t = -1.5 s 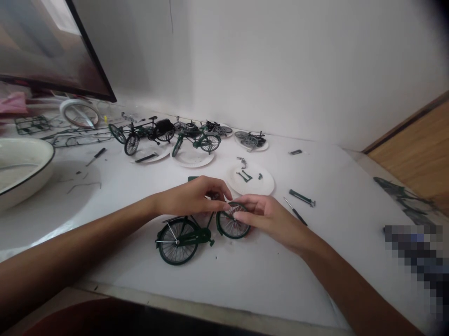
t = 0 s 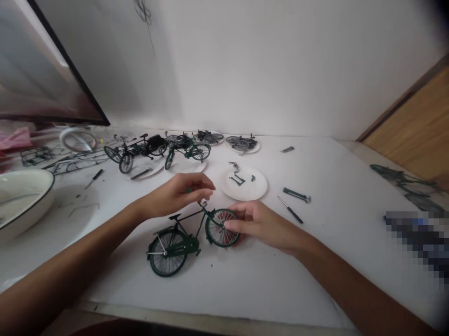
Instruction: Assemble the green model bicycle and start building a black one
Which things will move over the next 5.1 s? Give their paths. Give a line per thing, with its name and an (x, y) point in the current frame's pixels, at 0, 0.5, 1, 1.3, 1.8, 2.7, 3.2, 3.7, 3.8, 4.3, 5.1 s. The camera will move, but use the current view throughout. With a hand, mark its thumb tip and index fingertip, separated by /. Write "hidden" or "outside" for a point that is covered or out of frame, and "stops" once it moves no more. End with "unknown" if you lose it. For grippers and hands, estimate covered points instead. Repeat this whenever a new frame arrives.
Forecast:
green model bicycle: (193, 234) (200, 234) (196, 232) (195, 236) (193, 239) (202, 256) (217, 255) (223, 262) (223, 261) (204, 232) (206, 230)
left hand: (212, 194)/(213, 192) (204, 186)/(205, 186) (206, 188)/(209, 187) (209, 191)/(214, 192) (205, 191)/(210, 193) (217, 199)/(219, 204) (212, 188)/(214, 202) (204, 240)/(212, 227) (204, 239)/(213, 225) (211, 207)/(212, 199) (212, 202)/(213, 197)
right hand: (223, 223)/(217, 223) (229, 213)/(220, 213) (229, 213)/(222, 207) (234, 222)/(220, 215) (242, 226)/(228, 226) (225, 225)/(220, 222) (233, 215)/(235, 214) (229, 214)/(229, 208) (229, 213)/(228, 208) (230, 210)/(226, 212) (234, 224)/(224, 208)

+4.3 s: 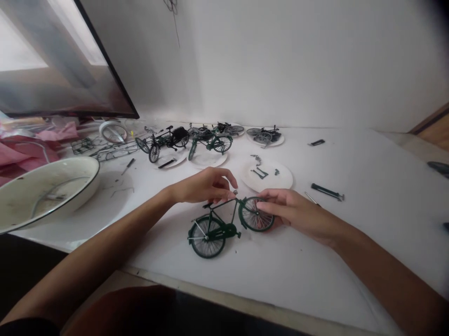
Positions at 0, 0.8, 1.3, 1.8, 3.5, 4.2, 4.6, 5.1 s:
green model bicycle: (229, 221) (229, 219) (230, 221) (230, 229) (228, 234) (228, 233) (230, 223) (229, 223)
left hand: (237, 197)/(236, 191) (237, 193)/(237, 189) (235, 182)/(232, 183) (234, 172)/(230, 180) unknown
right hand: (255, 202)/(250, 204) (259, 216)/(247, 200) (261, 221)/(253, 212) (265, 225)/(257, 218) (255, 212)/(257, 203) (255, 210)/(256, 206) (284, 175)/(284, 179) (280, 180)/(274, 174)

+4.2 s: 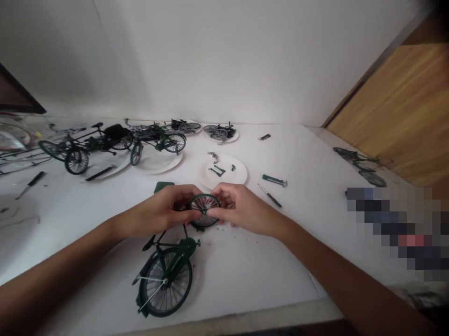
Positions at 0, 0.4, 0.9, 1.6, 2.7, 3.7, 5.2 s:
green model bicycle: (180, 246) (182, 234) (182, 233) (186, 233) (188, 236) (185, 235) (180, 228)
left hand: (204, 214)/(207, 211) (199, 200)/(204, 187) (201, 200)/(207, 187) (200, 202)/(210, 187) (196, 201)/(204, 187) stops
right hand: (209, 213)/(211, 207) (234, 171)/(236, 174) (235, 176)/(229, 170) (211, 172)/(207, 170) (201, 173)/(193, 170) (212, 159)/(209, 155) (217, 129)/(218, 129)

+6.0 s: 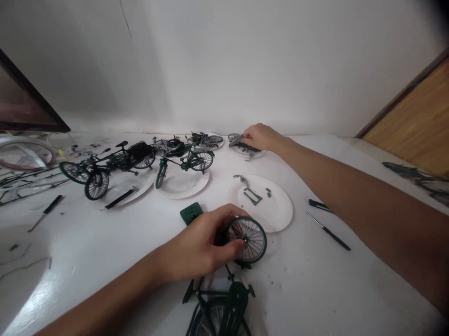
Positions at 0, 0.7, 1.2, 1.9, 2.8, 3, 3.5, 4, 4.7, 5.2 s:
green model bicycle: (228, 289) (229, 287) (229, 288) (229, 288) (229, 285) (230, 283) (229, 278) (230, 281) stops
right hand: (243, 141)/(245, 144) (255, 146)/(250, 144) (256, 140)/(252, 139) (253, 140)/(250, 131) (247, 143)/(246, 144) (246, 145)/(249, 146) (243, 145)/(243, 143) (243, 147)/(245, 144) (258, 132)/(255, 129) (252, 136)/(257, 135)

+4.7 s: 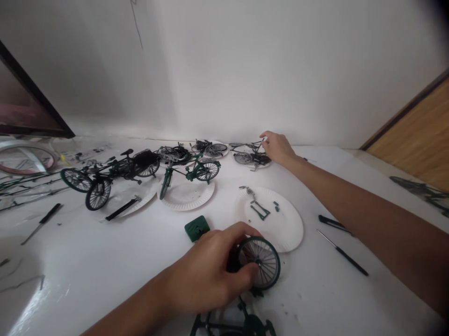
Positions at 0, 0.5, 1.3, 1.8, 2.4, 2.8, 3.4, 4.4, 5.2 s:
green model bicycle: (243, 313) (243, 312) (244, 310) (245, 311) (244, 308) (244, 310) (244, 309) (236, 328) outside
left hand: (254, 269)/(265, 248) (255, 267)/(264, 247) (255, 268)/(263, 245) (255, 268)/(264, 245) (255, 269)/(264, 244) (255, 269)/(265, 245) (256, 267)/(265, 243) (259, 270)/(269, 247) (264, 262)/(258, 240)
right hand: (263, 142)/(260, 139) (258, 146)/(263, 145) (249, 150)/(251, 146) (252, 150)/(254, 146) (249, 150)/(252, 148) (251, 149)/(249, 150) (247, 149)/(246, 149) (296, 231)/(297, 243) (290, 264)/(280, 266)

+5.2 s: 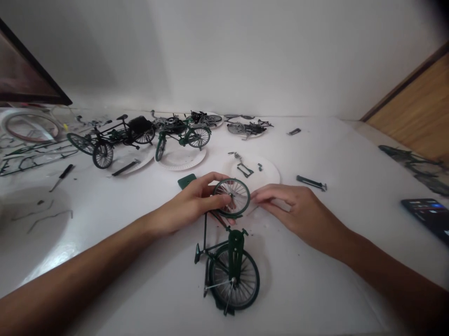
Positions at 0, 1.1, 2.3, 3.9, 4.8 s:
green model bicycle: (227, 241) (243, 245) (243, 246) (236, 261) (232, 266)
thin silver mudguard stay: (251, 209) (252, 205) (248, 220) hidden (243, 237)
left hand: (236, 196)/(235, 186) (241, 201)/(238, 192) (241, 203)/(239, 192) (243, 212)/(242, 202) (241, 214)/(242, 204)
right hand: (260, 203)/(252, 205) (266, 204)/(263, 205) (268, 217)/(256, 217) unknown

